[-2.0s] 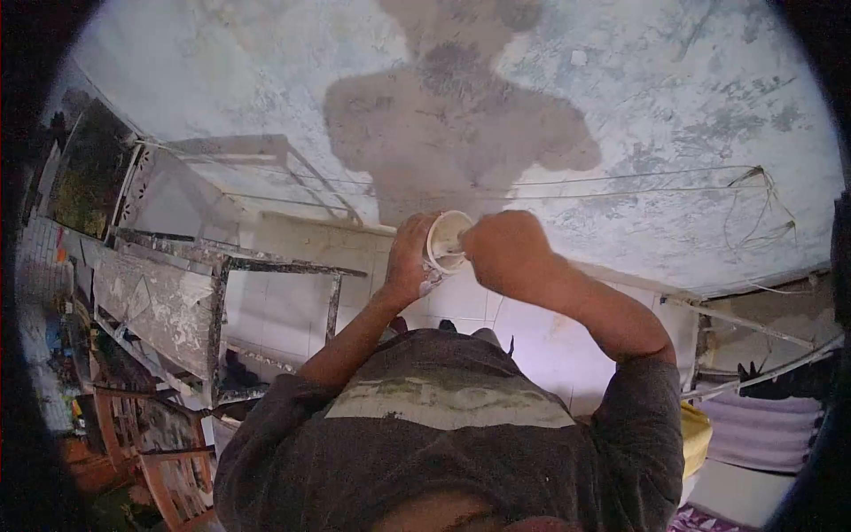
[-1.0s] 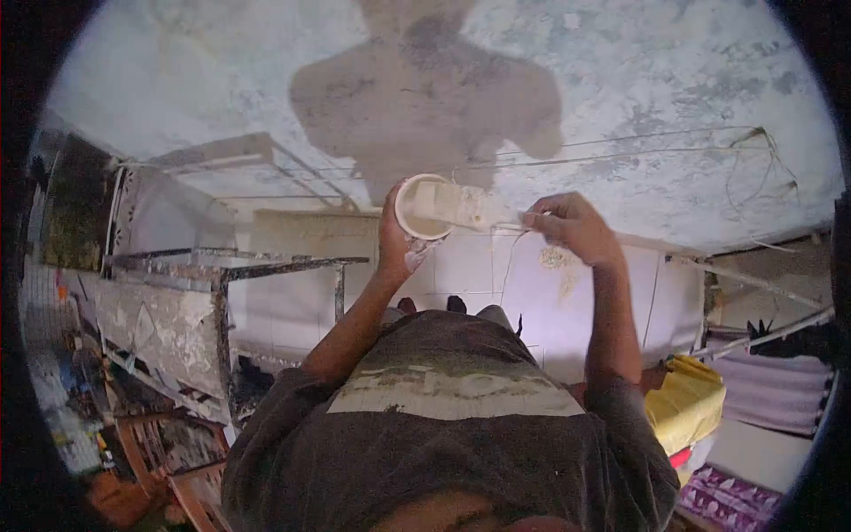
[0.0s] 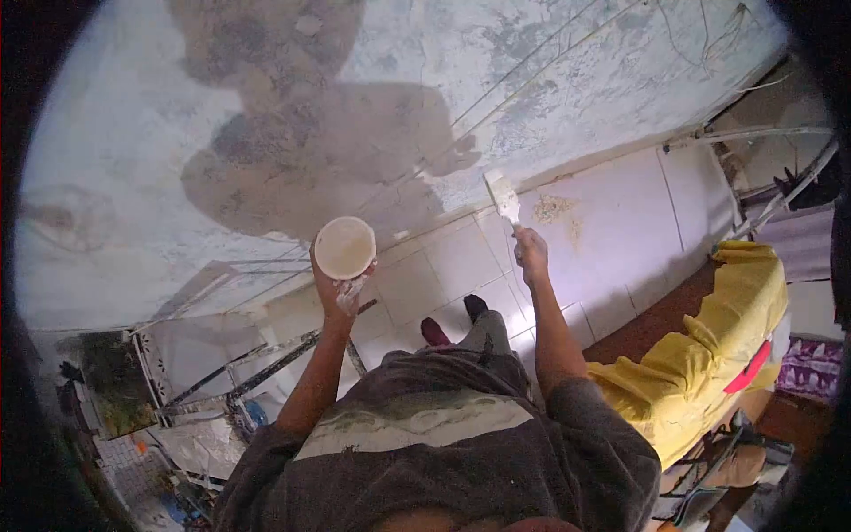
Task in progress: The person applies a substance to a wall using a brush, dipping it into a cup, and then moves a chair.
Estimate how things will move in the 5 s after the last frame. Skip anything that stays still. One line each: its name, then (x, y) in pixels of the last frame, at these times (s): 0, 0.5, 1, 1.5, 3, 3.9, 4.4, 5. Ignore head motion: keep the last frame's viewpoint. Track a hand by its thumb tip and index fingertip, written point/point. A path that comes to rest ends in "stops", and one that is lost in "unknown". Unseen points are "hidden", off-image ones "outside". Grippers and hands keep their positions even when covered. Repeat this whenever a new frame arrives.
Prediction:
white plastic paint cup: (346, 249) (335, 256) (356, 249) (347, 255) (331, 260) (335, 263) (335, 260) (334, 256)
paint-covered flat brush: (507, 202) (517, 191) (557, 152) (531, 48) (492, 64) (479, 105) (492, 127) (502, 147)
left hand: (360, 262)/(328, 234) (360, 267)/(317, 243) (389, 264)/(334, 234) (377, 271)/(328, 242) (364, 271)/(310, 249) (334, 275)/(314, 252) (356, 281)/(318, 252) (358, 270)/(312, 245)
right hand: (518, 228)/(515, 238) (528, 217)/(525, 225) (569, 193)/(562, 200) (558, 100)/(545, 113) (504, 99)/(505, 110) (493, 132)/(493, 143) outside (512, 157)/(512, 162)

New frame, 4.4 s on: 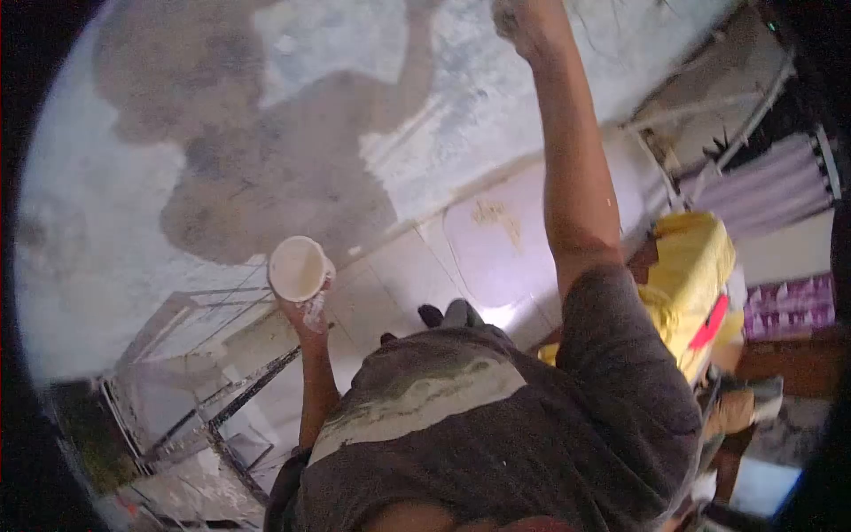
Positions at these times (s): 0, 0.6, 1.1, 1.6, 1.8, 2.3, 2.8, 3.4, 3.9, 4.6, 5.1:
white plastic paint cup: (299, 269) (297, 265) (292, 259) (302, 249) (316, 244) (330, 256) (331, 281) (353, 263) (379, 254) (381, 257) (368, 258)
paint-covered flat brush: (425, 139) (435, 156) outside (433, 127) (452, 50) outside (446, 81) (456, 13) (458, 43) (457, 29) (474, 26)
left hand: (320, 286)/(282, 263) (321, 276)/(277, 258) (314, 272)/(269, 251) (328, 259)/(280, 241) (333, 254)/(290, 235) (343, 263)/(305, 248) (321, 290)/(308, 271) (383, 270)/(326, 256) (412, 258)/(351, 246) (410, 261)/(354, 247) (396, 264)/(342, 250)
right hand: outside (445, 164)/(445, 169) outside (443, 147)/(448, 160) (467, 71)/(469, 78) (469, 33)/(466, 43) (461, 101)/(465, 103) (466, 51)/(460, 58) (462, 61)/(464, 75) (470, 68)/(466, 69) (493, 36)/(483, 49)

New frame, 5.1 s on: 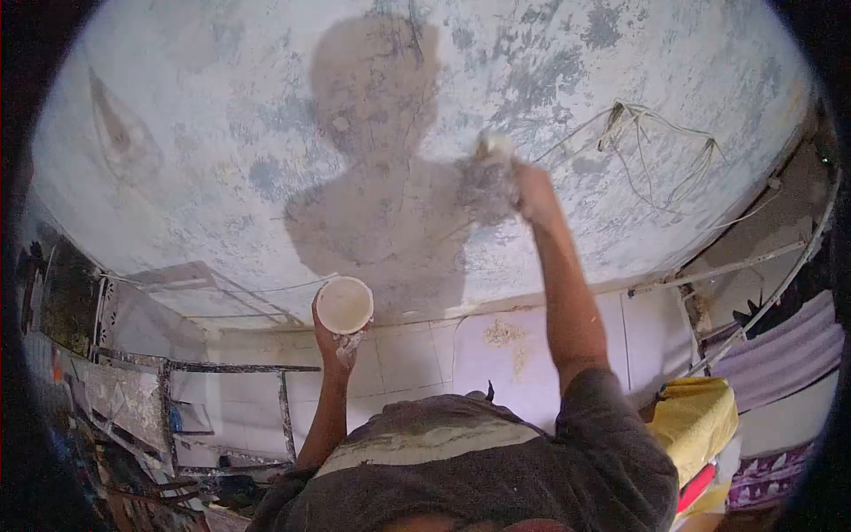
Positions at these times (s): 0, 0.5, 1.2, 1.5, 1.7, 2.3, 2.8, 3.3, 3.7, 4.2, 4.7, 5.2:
paint-covered flat brush: (499, 150) (535, 34) (491, 205) (558, 46) (589, 32) (492, 213) (592, 37) (502, 209) (548, 79) (542, 93) (525, 175) (602, 33)
left hand: (363, 321)/(329, 290) (349, 324)/(320, 295) (352, 313)/(329, 286) (354, 315)/(324, 287) (353, 317)/(324, 288) (340, 308)/(329, 285) (358, 321)/(322, 291) (356, 310)/(332, 283) (355, 313)/(329, 286) (340, 313)/(327, 292) (353, 312)/(333, 286) (360, 320)/(326, 290)
right hand: (510, 162)/(502, 172) (541, 65)/(548, 77) (513, 211)/(522, 211) (575, 60)/(598, 68) (576, 45)/(591, 56) (512, 220)/(520, 218) (581, 46)/(601, 59) (508, 236)/(518, 239) (565, 77)/(595, 81) (540, 142)/(553, 148) (539, 170)/(556, 170) (601, 51)/(604, 41)

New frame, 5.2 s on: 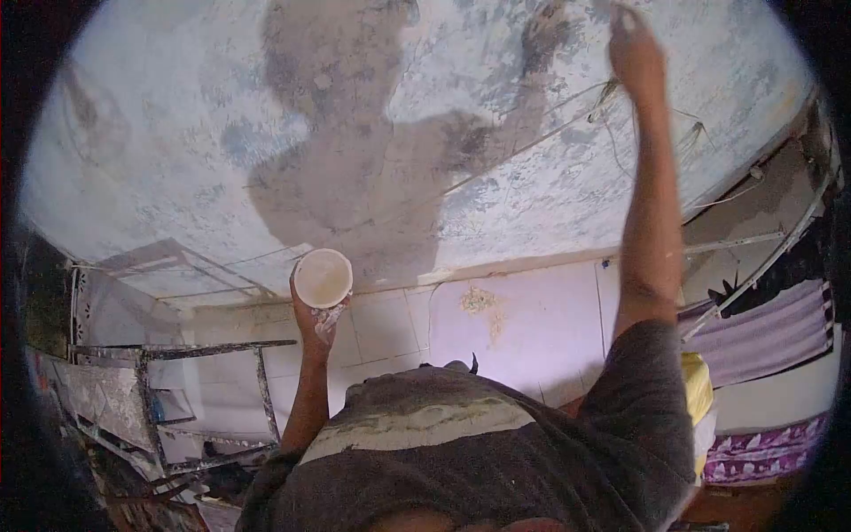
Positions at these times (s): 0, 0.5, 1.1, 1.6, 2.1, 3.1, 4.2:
white plastic paint cup: (323, 278) (326, 273) (320, 282) (328, 273) (320, 282) (347, 282) (325, 294)
paint-covered flat brush: (616, 9) (509, 151) (508, 156) (507, 161) (635, 3) (393, 280) (328, 287)
left hand: (344, 293)/(306, 262) (332, 284)/(311, 258) (332, 295)/(303, 268) (337, 286)/(313, 258) (326, 292)/(304, 268) (364, 302)/(324, 264) (344, 303)/(305, 273)
right hand: (613, 26)/(616, 17) (524, 180)/(528, 171) (624, 4)/outside (523, 182)/(525, 173) (613, 9)/(619, 0) (457, 277)/(455, 262) (329, 289)/(330, 276)

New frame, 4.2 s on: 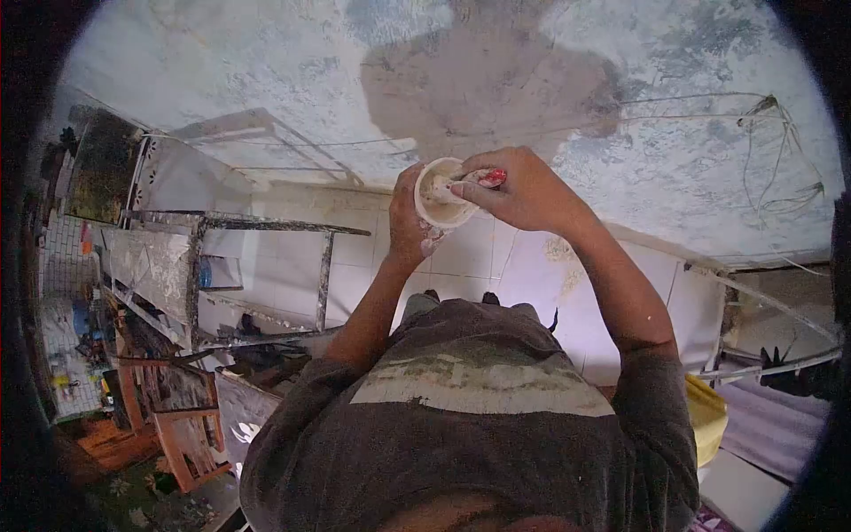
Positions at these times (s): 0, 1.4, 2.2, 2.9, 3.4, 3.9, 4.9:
white plastic paint cup: (443, 194) (448, 190) (522, 206) (501, 194) (483, 194) (484, 187) (462, 186)
paint-covered flat brush: (460, 188) (495, 194) (567, 228) (634, 162) (618, 119) (614, 171) (619, 133)
left hand: (461, 211)/(427, 165) (464, 216)/(426, 165) (528, 231)/(517, 182) (515, 218)/(487, 173) (499, 219)/(470, 174) (494, 201)/(464, 161) (471, 202)/(445, 163)
right hand: (462, 190)/(464, 176) (554, 181)/(537, 191) (595, 262)/(600, 272) (629, 192)/(627, 199) (611, 152)/(610, 158) (611, 194)/(610, 205) (618, 155)/(622, 165)

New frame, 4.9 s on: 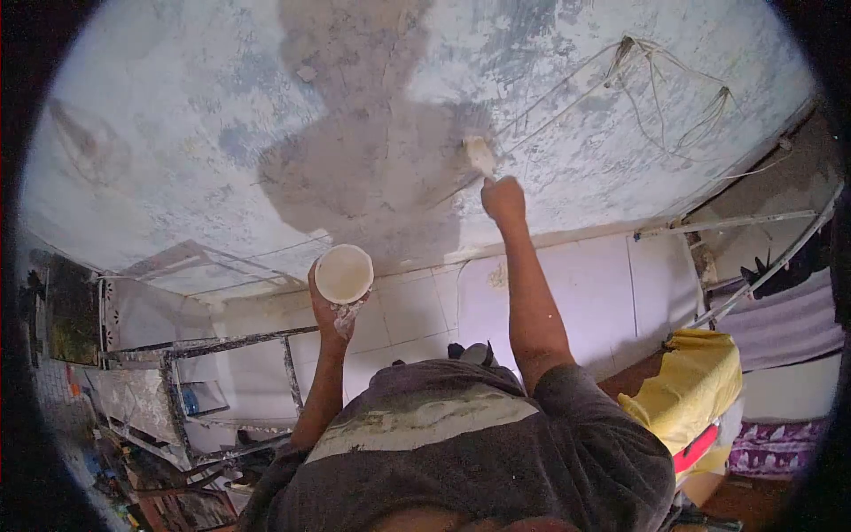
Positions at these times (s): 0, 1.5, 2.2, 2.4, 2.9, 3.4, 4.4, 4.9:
white plastic paint cup: (343, 274) hidden (355, 276) (354, 275) (344, 280) (332, 289) (342, 279) (340, 284)
paint-covered flat brush: (483, 160) (496, 154) (531, 94) (497, 147) (495, 158) (468, 202) (476, 232) (534, 123)
right hand: (488, 181)/(498, 188) (496, 182)/(500, 183) (534, 137)/(537, 141) (498, 180)/(504, 174) (499, 183)/(506, 187) (472, 221)/(478, 224) (481, 236)/(487, 240) (534, 159)/(533, 170)

